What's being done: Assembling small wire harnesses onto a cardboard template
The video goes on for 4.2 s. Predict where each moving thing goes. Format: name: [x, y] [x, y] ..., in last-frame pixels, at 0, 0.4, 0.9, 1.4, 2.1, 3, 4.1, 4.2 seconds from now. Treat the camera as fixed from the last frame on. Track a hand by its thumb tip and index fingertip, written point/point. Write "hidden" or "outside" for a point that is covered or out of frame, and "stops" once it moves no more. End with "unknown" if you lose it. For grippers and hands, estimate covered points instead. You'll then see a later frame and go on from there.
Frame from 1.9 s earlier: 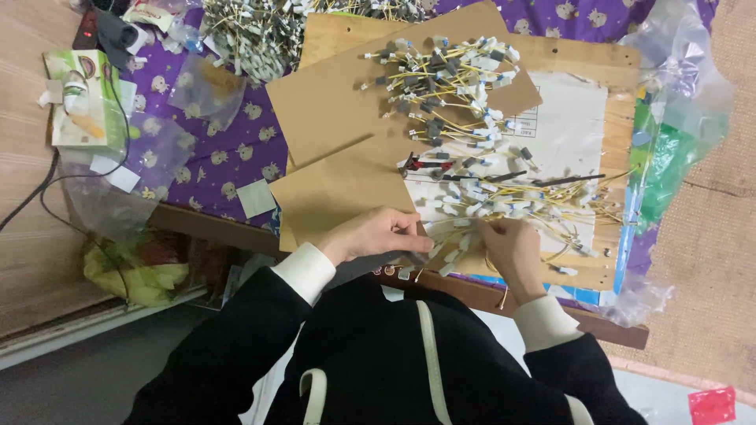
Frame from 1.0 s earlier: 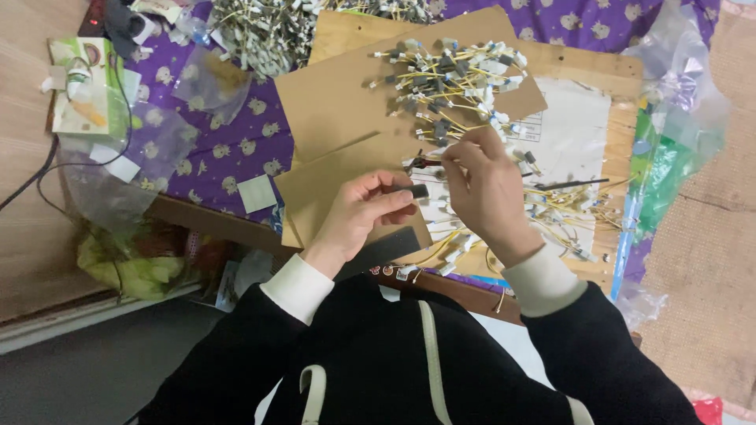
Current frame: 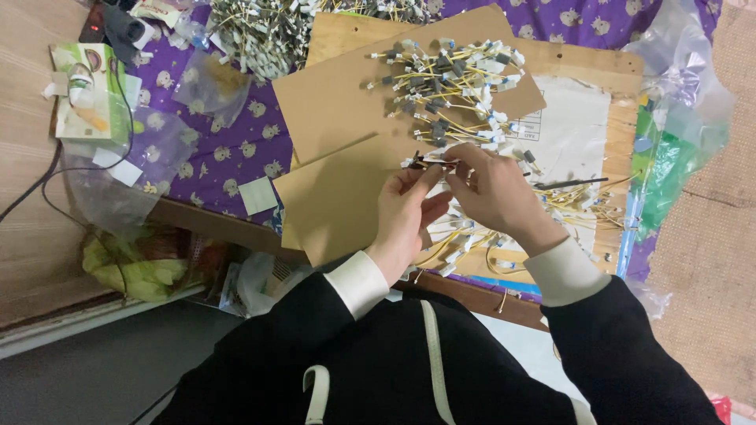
dark grey foam strip: [383, 257] [383, 257] [383, 257] [383, 257] [405, 250] [393, 252] stops
yellow wire with white connectors: [435, 162] [438, 157] [435, 180] [435, 189] hidden hidden hidden hidden
yellow wire with white connectors: hidden hidden hidden hidden [469, 216] [425, 166] [436, 161] [433, 161]
small grey foam piece: [438, 171] [436, 160] [442, 179] [449, 192] hidden hidden hidden hidden
small grey foam piece: hidden hidden hidden hidden hidden [403, 197] [438, 171] [438, 166]
left hand: [440, 166]/[426, 173] [402, 144]/[440, 162] [428, 182]/[435, 145] [449, 197]/[449, 168] [405, 256]/[412, 236] [398, 211]/[391, 208] [444, 165]/[427, 181] [431, 174]/[424, 198]
right hand: [453, 178]/[446, 162] [454, 174]/[453, 173] [465, 186]/[460, 182] [457, 200]/[453, 205] [476, 220]/[469, 213] [450, 157]/[438, 155] [459, 174]/[446, 155] [457, 167]/[452, 159]

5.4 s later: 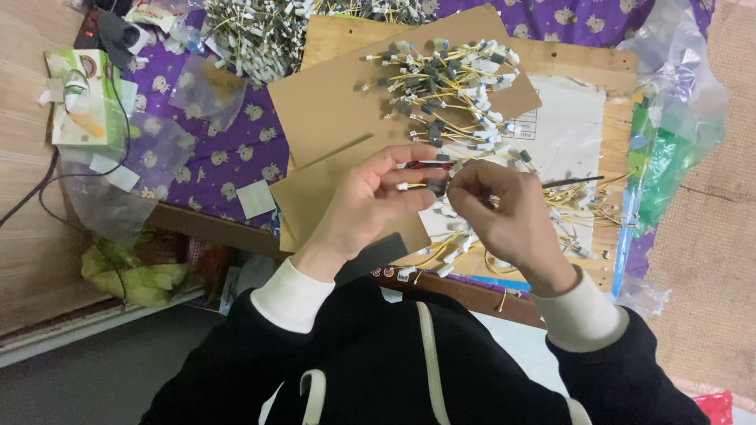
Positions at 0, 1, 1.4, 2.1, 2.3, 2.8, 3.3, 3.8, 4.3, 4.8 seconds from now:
yellow wire with white connectors: hidden hidden [469, 200] [440, 161] [438, 159] [442, 159] [444, 159] [443, 155] [449, 163] [449, 159]
small grey foam piece: hidden hidden hidden [437, 183] [439, 172] [435, 169] [439, 168] [444, 160] [453, 175] [455, 164]
left hand: [437, 198]/[437, 151] [397, 260]/[396, 244] [409, 284]/[401, 267] [433, 196]/[425, 196] [440, 181]/[431, 188] [443, 176]/[427, 182] [448, 167]/[433, 179] [439, 178]/[448, 203] [449, 180]/[445, 153] [451, 173]/[447, 125]
right hand: [457, 194]/[452, 197] [505, 224]/[506, 223] [484, 214]/[476, 206] [457, 168]/[445, 142] [461, 169]/[445, 146] [460, 171]/[450, 144] [459, 171]/[450, 149] [465, 162]/[461, 153] [474, 173]/[467, 166] [469, 189]/[465, 183]

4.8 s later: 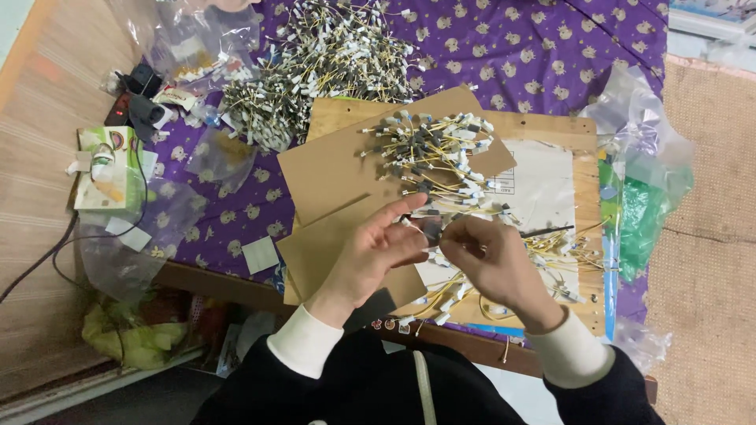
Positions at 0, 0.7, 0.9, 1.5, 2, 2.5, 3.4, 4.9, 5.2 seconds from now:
dark grey foam strip: [373, 309] [373, 309] [373, 309] [383, 316] [379, 314] [374, 316] [360, 321] stops
yellow wire with white connectors: hidden hidden hidden hidden hidden [498, 289] [416, 225] [435, 233] [419, 234]
small grey foam piece: hidden hidden hidden hidden hidden hidden [398, 254] [432, 247] [426, 235]
left hand: [426, 239]/[423, 198] [435, 224]/[432, 193] [393, 167]/[378, 143] [379, 322]/[387, 303] [385, 326]/[375, 303] [403, 310]/[388, 290] [396, 266]/[388, 258] [423, 234]/[434, 229] [428, 240]/[417, 205]
right hand: [445, 250]/[441, 245] [457, 230]/[443, 238] [504, 264]/[496, 262] [490, 287]/[489, 282] [480, 298]/[489, 299] [487, 280]/[483, 288] [430, 230]/[416, 221] [445, 242]/[441, 237] [446, 240]/[438, 240]

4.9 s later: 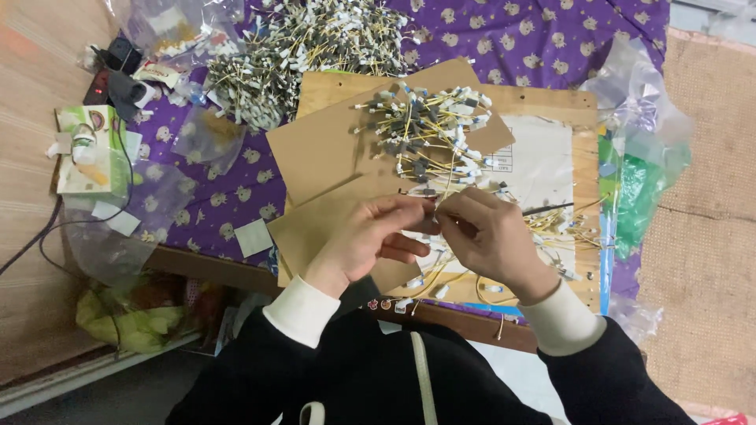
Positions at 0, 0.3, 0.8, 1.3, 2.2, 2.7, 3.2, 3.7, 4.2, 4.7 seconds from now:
yellow wire with white connectors: [432, 208] [416, 209] [422, 220] hidden hidden hidden hidden hidden hidden hidden
yellow wire with white connectors: hidden hidden hidden [476, 222] [466, 155] [417, 198] [403, 201] [415, 198] stops
small grey foam piece: hidden hidden hidden hidden hidden [404, 254] [408, 245] [412, 209] [415, 206] [414, 199]
left hand: [419, 209]/[431, 203] [425, 215]/[414, 179] [435, 229]/[432, 186] [366, 203]/[365, 198] [369, 295]/[368, 287] [402, 268]/[391, 258] [405, 257]/[394, 249] [416, 216]/[408, 222] [420, 203]/[413, 215] [392, 193]/[426, 211]
right hand: [443, 217]/[438, 212] [443, 215]/[436, 214] [437, 225]/[437, 238] [479, 233]/[478, 224] [464, 168]/[462, 168] [435, 201]/[424, 201] [419, 201]/[412, 192] [428, 206]/[425, 194] [430, 205]/[427, 194] [427, 200]/[427, 196]

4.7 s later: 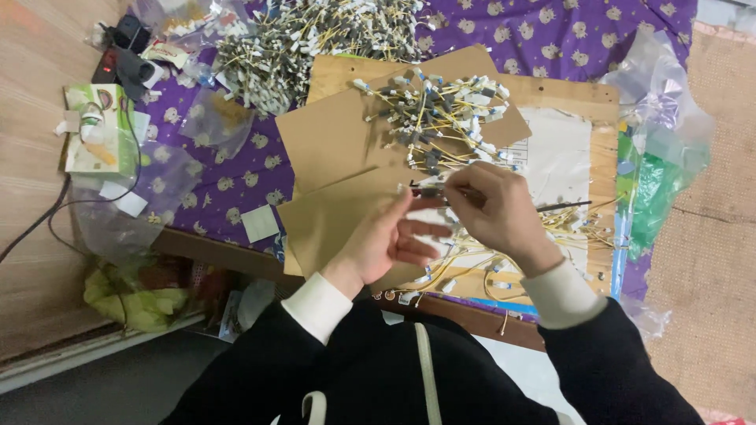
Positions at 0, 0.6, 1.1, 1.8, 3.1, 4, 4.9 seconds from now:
yellow wire with white connectors: [430, 188] [432, 203] [433, 215] hidden hidden hidden hidden
yellow wire with white connectors: hidden hidden hidden hidden [416, 188] [431, 189] [441, 205]
small grey foam piece: [430, 191] [440, 205] [443, 217] hidden hidden hidden hidden
small grey foam piece: hidden hidden hidden hidden [380, 248] [430, 197] [439, 219]
left hand: [409, 184]/[441, 204] [433, 211]/[425, 170] [443, 234]/[438, 165] [372, 185]/[362, 168] [382, 259]/[372, 250] [431, 203]/[427, 211] [436, 210]/[446, 195]
right hand: [443, 192]/[443, 189] [463, 209]/[456, 203] [454, 221]/[453, 231] [493, 261]/[486, 253] [426, 195]/[421, 193] [444, 196]/[441, 187] [454, 205]/[448, 199]

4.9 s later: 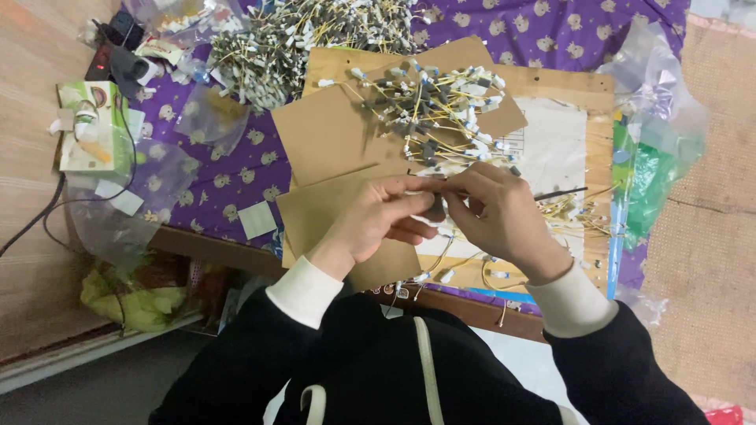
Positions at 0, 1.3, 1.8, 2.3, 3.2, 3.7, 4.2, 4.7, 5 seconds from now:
yellow wire with white connectors: hidden hidden [459, 273] [421, 188] [426, 183] [434, 179] [432, 183] [430, 199] [430, 209]
small grey foam piece: hidden hidden hidden hidden [427, 192] [427, 185] [432, 186] [430, 195] [439, 212]
left hand: [432, 199]/[442, 184] [364, 247]/[373, 233] [342, 294]/[333, 290] [336, 285]/[348, 266] [424, 204]/[420, 206] [432, 184]/[419, 199] [398, 155]/[441, 178] [410, 177]/[414, 153] [448, 223]/[446, 158]
right hand: [449, 193]/[444, 188] [457, 246]/[467, 251] [453, 250]/[459, 246] [432, 197]/[427, 190] [439, 190]/[429, 175] [443, 191]/[437, 174] [446, 195]/[447, 192] [449, 204]/[448, 202] [450, 207]/[450, 216]

